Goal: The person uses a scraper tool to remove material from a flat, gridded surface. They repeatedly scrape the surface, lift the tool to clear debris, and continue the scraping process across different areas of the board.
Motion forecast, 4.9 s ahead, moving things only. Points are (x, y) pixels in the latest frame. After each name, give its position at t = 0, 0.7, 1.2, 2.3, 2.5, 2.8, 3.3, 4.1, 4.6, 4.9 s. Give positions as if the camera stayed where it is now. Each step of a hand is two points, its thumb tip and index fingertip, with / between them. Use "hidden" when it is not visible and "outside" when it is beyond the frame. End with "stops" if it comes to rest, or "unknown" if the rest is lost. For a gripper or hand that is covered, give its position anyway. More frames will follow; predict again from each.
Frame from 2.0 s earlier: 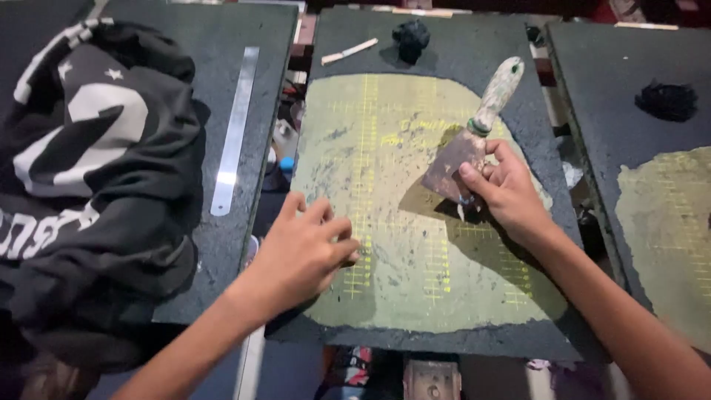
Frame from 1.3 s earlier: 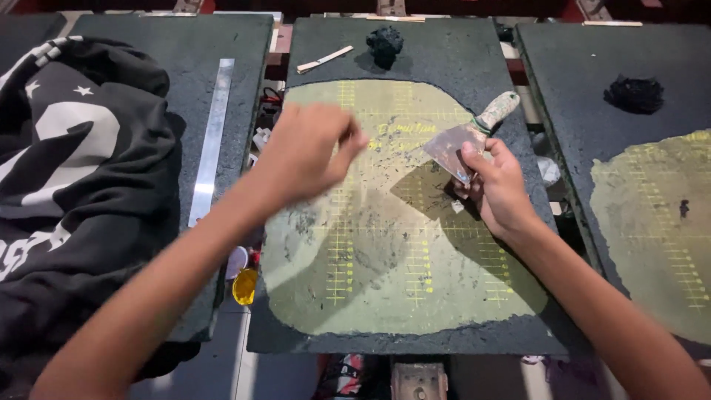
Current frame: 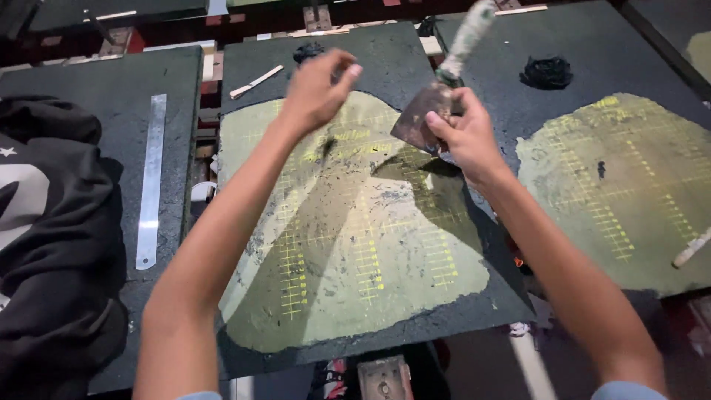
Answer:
paint-stained scraper with white and green handle: (446, 83) (387, 88) (370, 87) (369, 95) (375, 84) (371, 96) (372, 98) (385, 100) (382, 101) (380, 106)
left hand: (360, 69)/(356, 66) (381, 129)/(376, 115) (378, 131)/(368, 123) (390, 136)/(377, 133) (385, 125)/(374, 124) (385, 136)/(372, 134) (388, 138)/(371, 139) (396, 141)/(386, 141) (396, 146)/(381, 144) (399, 150)/(382, 148)
right hand: (432, 117)/(438, 104) (388, 121)/(392, 102) (384, 115)/(382, 98) (389, 120)/(377, 102) (385, 116)/(379, 95) (384, 124)/(378, 105) (389, 125)/(380, 107) (396, 125)/(386, 105) stops

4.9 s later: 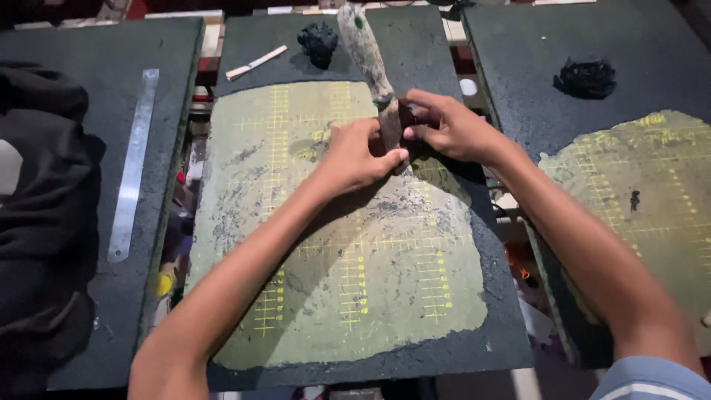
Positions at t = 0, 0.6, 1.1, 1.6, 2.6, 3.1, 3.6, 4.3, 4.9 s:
left hand: (404, 156)/(385, 152) (403, 150)/(393, 145) (412, 153)/(403, 154) (411, 152)/(398, 151) (409, 150)/(397, 151) (410, 157)/(391, 161) (407, 158)/(387, 162) (412, 160)/(392, 162) (418, 156)/(396, 162)
right hand: (401, 129)/(387, 108) (404, 131)/(394, 110) (407, 131)/(402, 115) (407, 129)/(401, 115) (412, 129)/(408, 115) (401, 136)/(395, 122) (404, 134)/(392, 120) (406, 135)/(390, 117) (411, 131)/(400, 119)

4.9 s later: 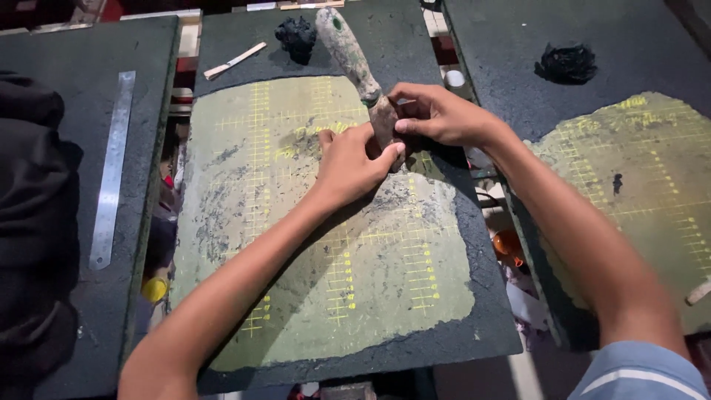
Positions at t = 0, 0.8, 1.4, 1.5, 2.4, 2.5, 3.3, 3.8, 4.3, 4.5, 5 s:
paint-stained scraper with white and green handle: (375, 102) (380, 101) (387, 85) (388, 77) (455, 89) (451, 92) (450, 97) (455, 106) (473, 131) (476, 136) (493, 134)
left hand: (401, 147)/(380, 154) (396, 149)/(381, 154) (400, 130)/(386, 141) (392, 126)/(379, 140) (406, 141)/(414, 131) (410, 141)/(415, 132) (414, 141)/(415, 137) (415, 147)/(415, 145) (425, 158)/(424, 150) (428, 161)/(425, 153) (396, 101)/(407, 110)
right hand: (393, 122)/(381, 110) (395, 127)/(382, 110) (404, 120)/(397, 100) (399, 117)/(396, 93) (422, 138)/(447, 118) (420, 140)/(445, 118) (422, 140)/(450, 121) (421, 150)/(450, 127) (425, 169)/(442, 175) (439, 168)/(457, 185) (445, 154)/(448, 132)

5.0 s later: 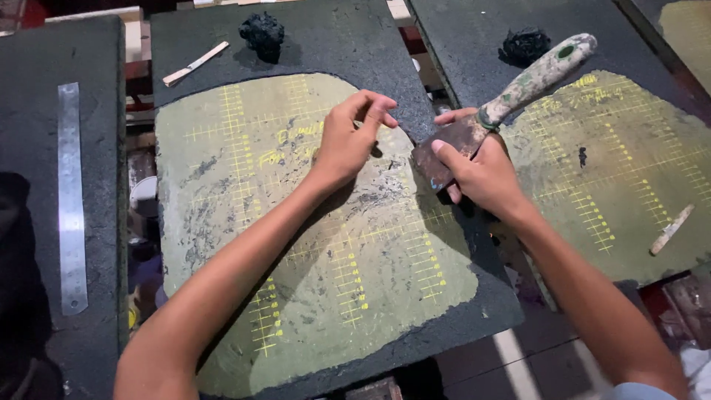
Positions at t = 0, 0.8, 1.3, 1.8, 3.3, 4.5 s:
paint-stained scraper with white and green handle: (482, 122) (464, 141) (463, 142) (461, 137) (454, 130) (428, 130)
left hand: (385, 97)/(395, 105) (353, 89)/(370, 104) (354, 88)/(371, 104) (353, 90)/(370, 105) (348, 88)/(366, 105) (407, 116)/(416, 112)
right hand: (437, 146)/(437, 123) (418, 160)/(423, 139) (412, 164)/(421, 142) (411, 156)/(421, 137) (405, 151)/(413, 133) (399, 180)/(401, 164)

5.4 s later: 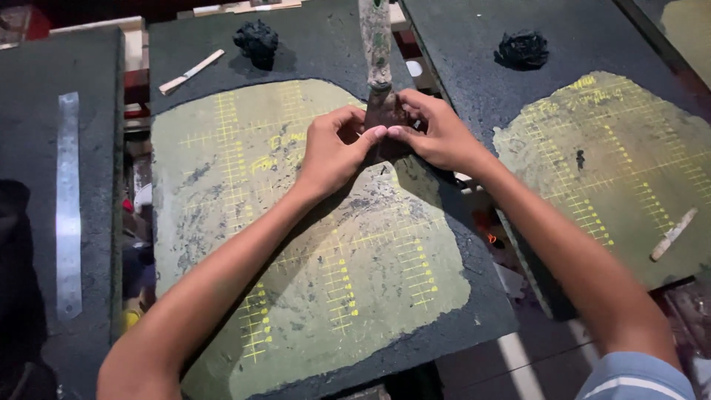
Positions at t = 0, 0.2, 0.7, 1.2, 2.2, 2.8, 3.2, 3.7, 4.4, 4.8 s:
paint-stained scraper with white and green handle: (380, 91) (379, 91) (380, 96) (379, 101) (380, 90) (468, 17) (455, 86) (441, 91) (444, 86) (432, 91)
left hand: (384, 130)/(374, 126) (386, 132)/(373, 127) (391, 142)/(374, 140) (392, 143)/(377, 144) (387, 134)/(376, 141) (378, 121)/(386, 115) (380, 132)/(387, 115) (380, 135)/(392, 120) stops
right hand: (386, 128)/(385, 112) (386, 127)/(389, 116) (394, 129)/(383, 109) (393, 132)/(384, 116) (388, 128)/(383, 109) (447, 75)/(452, 53) (432, 127)/(445, 109) (427, 130)/(434, 113) (435, 126)/(439, 108) (434, 128)/(439, 112)

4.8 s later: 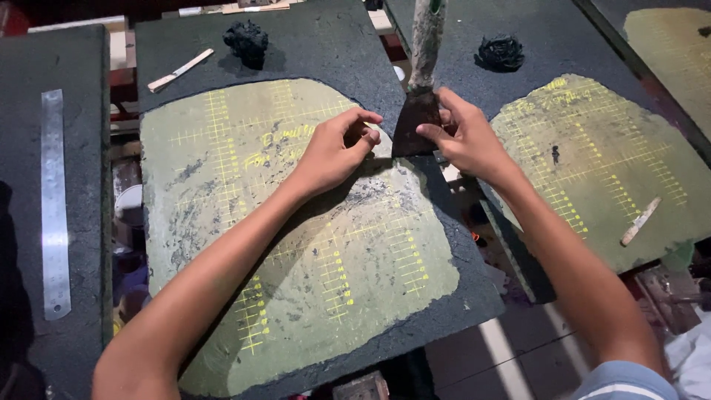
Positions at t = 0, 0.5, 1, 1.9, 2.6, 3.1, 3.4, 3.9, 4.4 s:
paint-stained scraper with white and green handle: (420, 89) (413, 103) (419, 87) (434, 81) (408, 95) (421, 95) (411, 95) (444, 80) (434, 108)
left hand: (373, 135)/(381, 121) (375, 133)/(379, 120) (376, 133)/(381, 118) (374, 136)/(383, 120) (374, 137)/(384, 119) (384, 145)/(385, 133) (389, 155)/(391, 149) (401, 148)/(407, 136) (386, 139)/(395, 126)
right hand: (423, 124)/(428, 108) (423, 136)/(417, 121) (421, 128)/(424, 112) (423, 119)/(426, 105) (414, 131)/(413, 115) (420, 129)/(422, 116) (416, 133)/(415, 119) (431, 127)/(435, 103) (436, 152)/(444, 136)

